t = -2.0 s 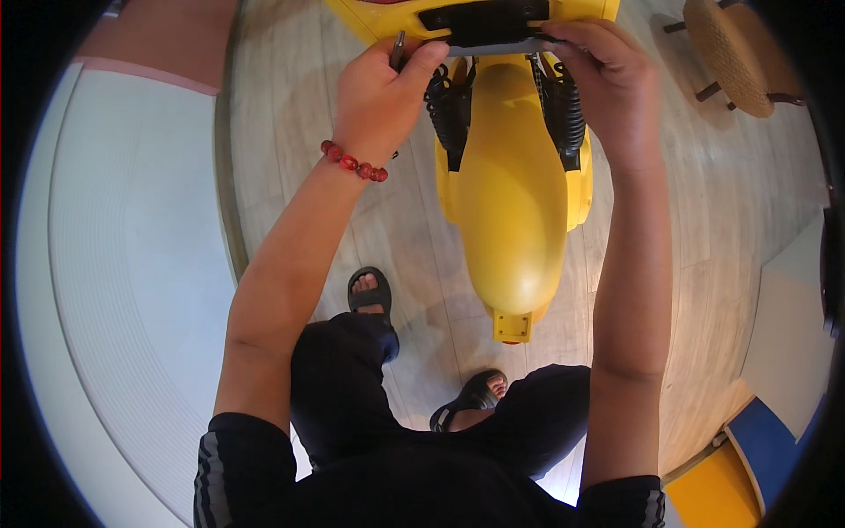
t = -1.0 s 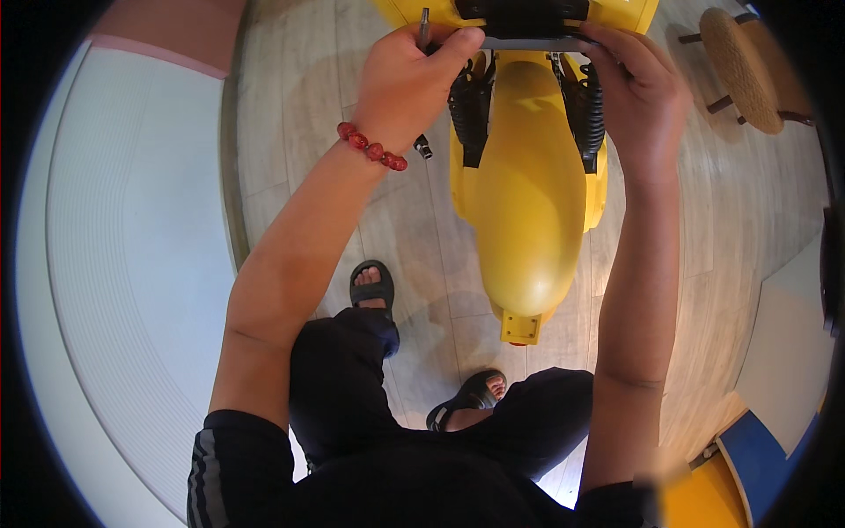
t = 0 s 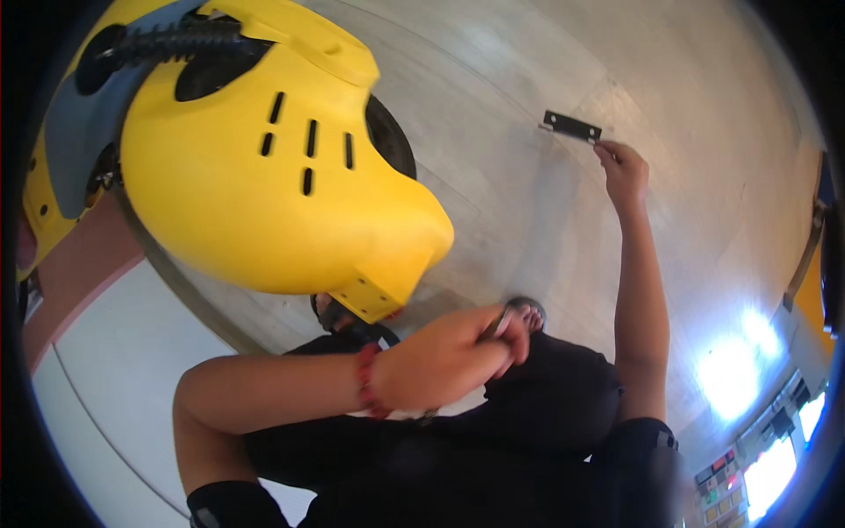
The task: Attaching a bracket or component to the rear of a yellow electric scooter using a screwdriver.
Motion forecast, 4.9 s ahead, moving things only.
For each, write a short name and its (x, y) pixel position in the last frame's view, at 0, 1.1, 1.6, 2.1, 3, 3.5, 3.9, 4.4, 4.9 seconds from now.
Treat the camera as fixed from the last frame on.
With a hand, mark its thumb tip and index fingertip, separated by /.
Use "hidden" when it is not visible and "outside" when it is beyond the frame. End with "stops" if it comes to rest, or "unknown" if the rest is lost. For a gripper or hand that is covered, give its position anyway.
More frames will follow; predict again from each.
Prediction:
black metal bracket: (572, 127) (567, 145) stops
L-shaped screwdriver with black handle: (494, 330) (521, 231) (526, 228) (546, 189) (562, 209) stops
left hand: (506, 359)/(516, 359) (524, 245)/(538, 221) (527, 220)/(528, 198) (523, 177)/(530, 163) (519, 164)/(532, 166) (519, 162)/(530, 167) (519, 163)/(528, 168) (526, 165)/(530, 170) (519, 158)/(527, 168)
right hand: (598, 148)/(601, 142) (579, 180)/(568, 161) (557, 184)/(560, 170) (556, 212)/(549, 188) (575, 232)/(569, 216) (577, 232)/(570, 219) (575, 231)/(569, 217) (580, 230)/(558, 226) (577, 228)/(554, 226)

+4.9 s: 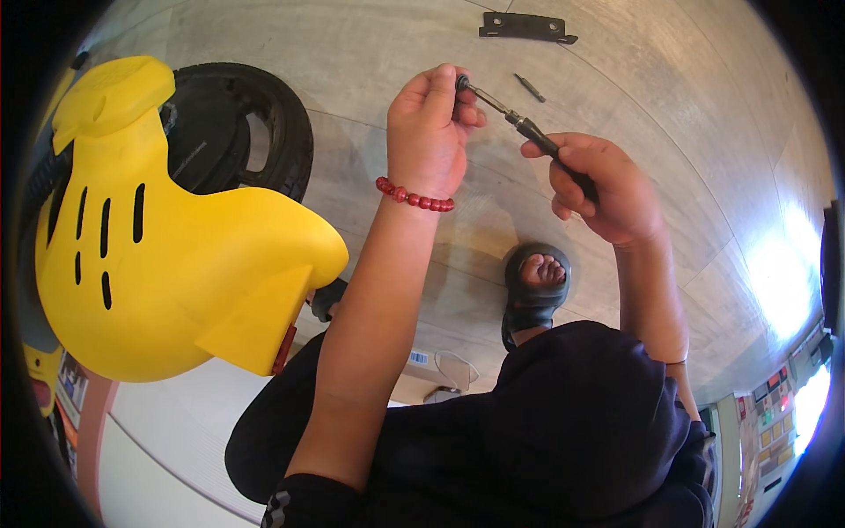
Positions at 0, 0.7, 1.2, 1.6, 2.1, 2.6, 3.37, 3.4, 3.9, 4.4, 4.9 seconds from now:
black metal bracket: (524, 26) (524, 26) (524, 26) (538, 45) (542, 263) (87, 448) hidden hidden hidden hidden hidden
L-shaped screwdriver with black handle: (533, 133) (547, 114) (598, 108) (616, 112) (742, 52) hidden hidden hidden hidden hidden hidden
black screw with washer: (462, 82) (511, 63) (579, 44) (606, 44) hidden hidden hidden hidden hidden hidden hidden
left hand: (441, 67)/(463, 77) (489, 53)/(519, 58) (474, 35)/(457, 31) (512, 61)/(499, 51) (504, 281)/(504, 275) (129, 427)/(121, 436) (48, 324)/(48, 334) (47, 322)/(47, 331) (43, 324)/(44, 334) stops
right hand: (571, 151)/(532, 155) (560, 142)/(538, 124) (600, 133)/(579, 108) (614, 135)/(594, 109) (743, 89)/(692, 13) unknown

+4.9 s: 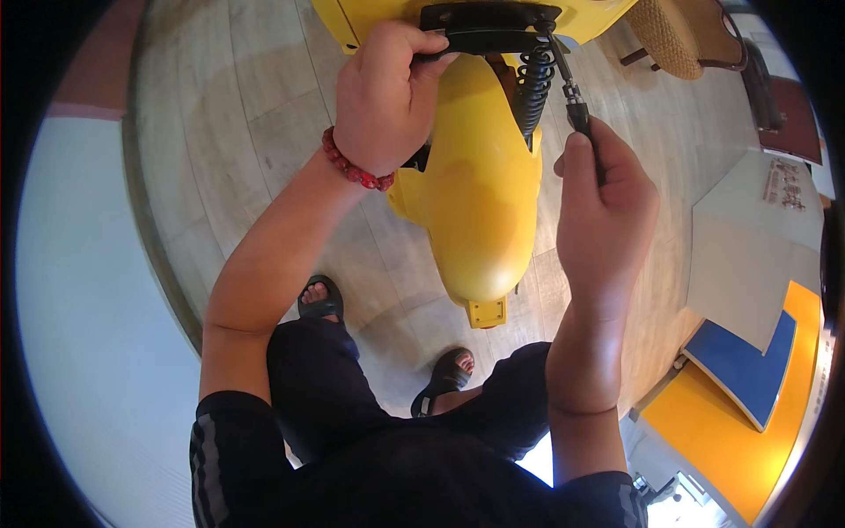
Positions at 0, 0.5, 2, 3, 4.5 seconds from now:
black metal bracket: (487, 26) (489, 29) (477, 24) (472, 24) (462, 24)
L-shaped screwdriver with black handle: (578, 115) (571, 113) (550, 142) (537, 150) (538, 148)
black screw with washer: (544, 24) (537, 28) (539, 22) (531, 25) (523, 26)
left hand: (444, 53)/(431, 43) (444, 60)/(438, 47) (428, 53)/(426, 36) (421, 53)/(411, 40) (415, 51)/(406, 37)
right hand: (579, 141)/(572, 126) (579, 143)/(578, 119) (576, 135)/(537, 121) (553, 119)/(518, 114) (555, 99)/(522, 94)

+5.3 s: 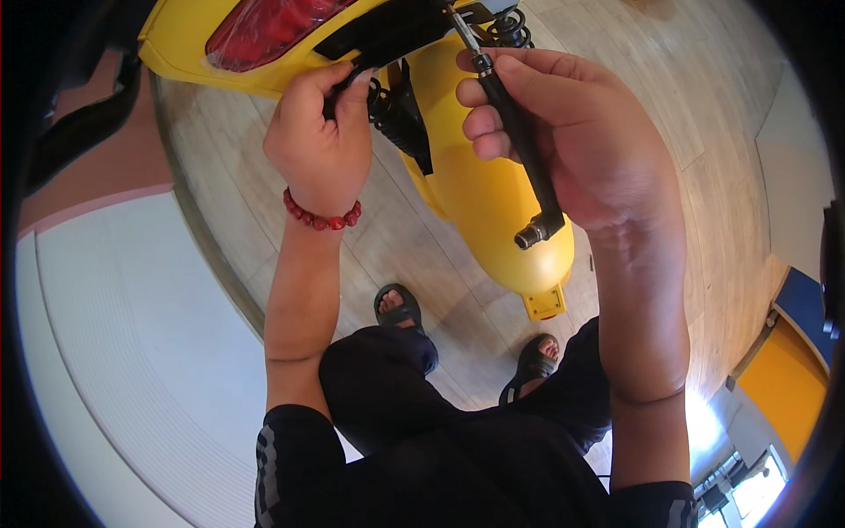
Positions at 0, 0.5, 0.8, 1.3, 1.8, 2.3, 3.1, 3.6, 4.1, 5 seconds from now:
black metal bracket: (391, 30) (392, 29) (401, 29) (416, 29) (425, 24) (412, 35) stops
L-shaped screwdriver with black handle: (512, 121) (522, 133) (537, 165) (557, 207) (583, 227) (640, 171) (602, 201) (600, 201) (602, 197) (586, 194)
black screw with washer: (442, 4) outside stops
black screw with washer: hidden hidden hidden hidden hidden hidden (483, 122) (499, 133) (502, 132) (493, 113)
left hand: (360, 76)/(343, 70) (367, 77)/(341, 69) (371, 84)/(346, 73) (392, 91)/(371, 84) (416, 84)/(401, 83) (432, 87)/(426, 83) (490, 156)/(508, 122) (501, 151)/(527, 137) (510, 142)/(526, 137) (493, 122)/(526, 121)
right hand: (507, 58)/(469, 65) (531, 95)/(494, 94) (550, 133)/(515, 128) (565, 174)/(535, 166) (592, 199)/(567, 187) (655, 146)/(626, 126) (619, 234)/(610, 184) (623, 228)/(612, 193) (625, 224)/(620, 194) unknown

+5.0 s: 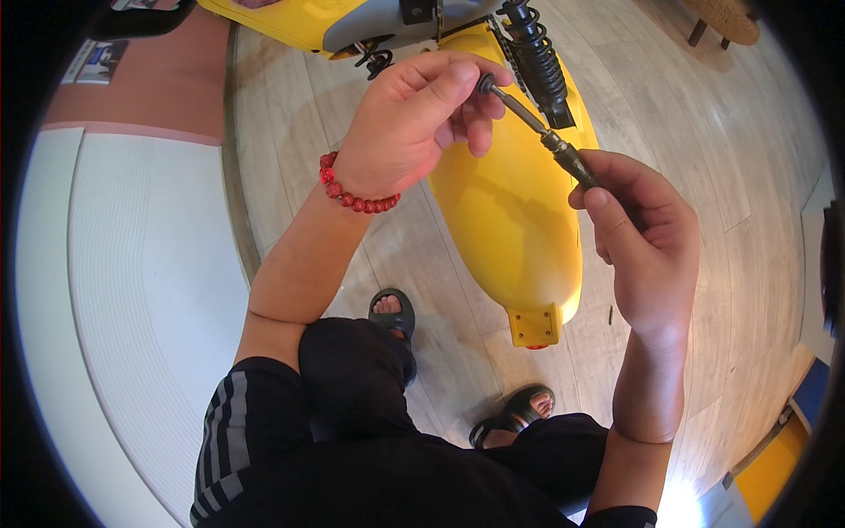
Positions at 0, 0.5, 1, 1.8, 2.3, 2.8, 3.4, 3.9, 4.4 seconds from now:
black metal bracket: (419, 12) (419, 12) (419, 12) outside outside outside outside outside outside
L-shaped screwdriver with black handle: (575, 166) (563, 162) (560, 156) (573, 116) (502, 80) (460, 62) (441, 52) (441, 34) outside
black screw with washer: (485, 83) (489, 93) (472, 76) (493, 26) (419, 8) outside outside (363, 2) hidden
left hand: (457, 64)/(504, 77) (466, 77)/(494, 84) (431, 66)/(490, 68) (419, 45)/(446, 29) (379, 39)/(400, 28) (350, 28)/(353, 20) (352, 24)/(351, 17) stops

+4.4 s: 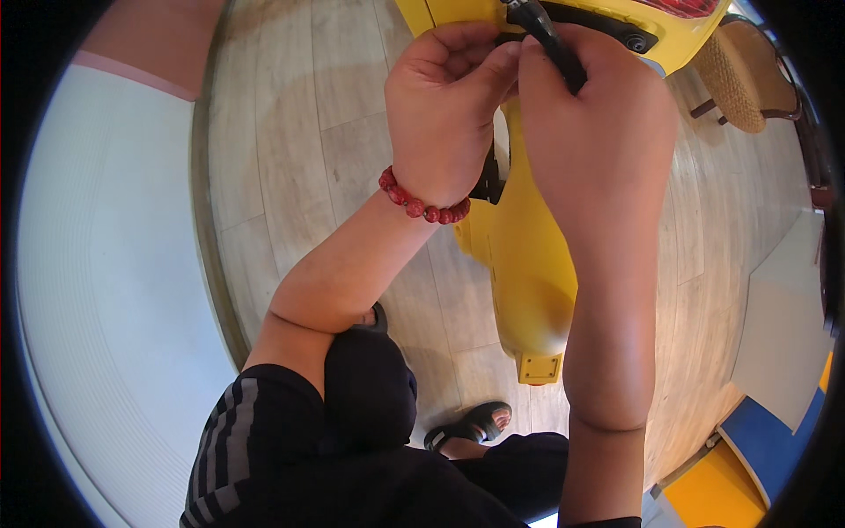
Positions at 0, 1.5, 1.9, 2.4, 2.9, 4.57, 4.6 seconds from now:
black metal bracket: (601, 26) (582, 30) (594, 38) (603, 26) (602, 20) (608, 40) (610, 41)
L-shaped screwdriver with black handle: (551, 42) (524, 53) (597, 69) (580, 47) (563, 38) (516, 22) (522, 23)
left hand: (510, 50)/(499, 33) (498, 60)/(500, 39) (513, 62)/(506, 35) (512, 52)/(504, 33) (504, 54)/(512, 40) (484, 54)/(491, 36) (482, 51)/(490, 34)
right hand: (538, 48)/(548, 40) (521, 63)/(541, 47) (559, 58)/(568, 45) (540, 29)/(563, 24) (531, 32)/(547, 39) (521, 47)/(555, 64) (518, 44)/(552, 62)

